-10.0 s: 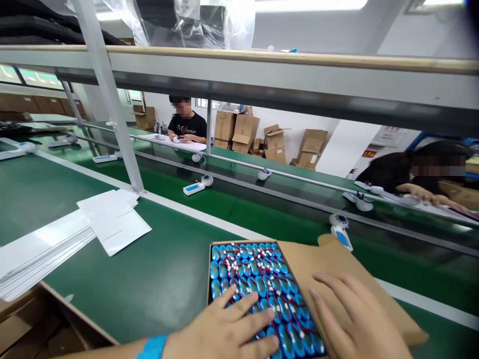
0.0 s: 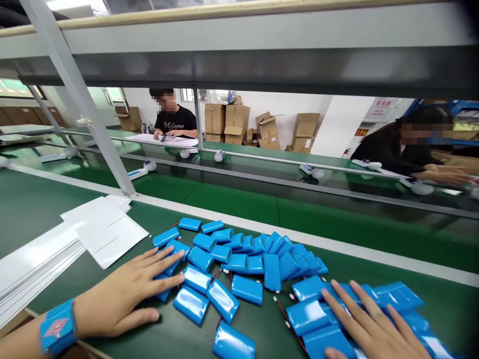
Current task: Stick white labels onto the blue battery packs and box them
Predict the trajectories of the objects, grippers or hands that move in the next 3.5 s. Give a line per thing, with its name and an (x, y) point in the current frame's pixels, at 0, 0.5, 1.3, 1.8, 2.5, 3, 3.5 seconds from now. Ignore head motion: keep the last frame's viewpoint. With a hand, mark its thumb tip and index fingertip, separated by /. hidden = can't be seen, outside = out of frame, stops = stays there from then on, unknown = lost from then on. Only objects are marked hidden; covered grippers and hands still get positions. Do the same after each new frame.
pile of blue battery packs: (254, 284) (261, 292) (282, 300) (282, 299) (282, 303) (259, 292) (247, 285)
left hand: (158, 310)/(185, 277) (195, 276)/(205, 236) (253, 281)/(260, 239) outside/(325, 350) outside/(285, 310) (275, 290)/(279, 263) (217, 237)/(222, 221)

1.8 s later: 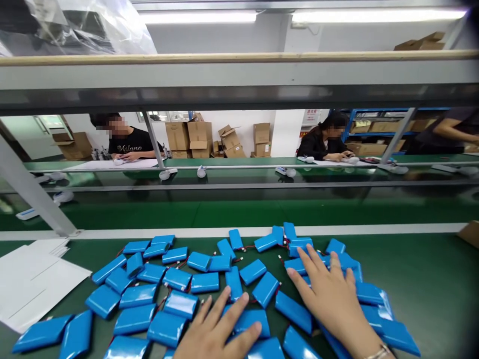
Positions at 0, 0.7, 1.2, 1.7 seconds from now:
pile of blue battery packs: (232, 294) (231, 297) (216, 296) (204, 293)
left hand: (239, 355)/(260, 324) outside/(227, 302) (223, 287)/(229, 262) (169, 255)/(177, 237)
right hand: (290, 271)/(297, 250) (292, 277)/(297, 259) (262, 256)/(260, 242) (256, 279)/(252, 262)

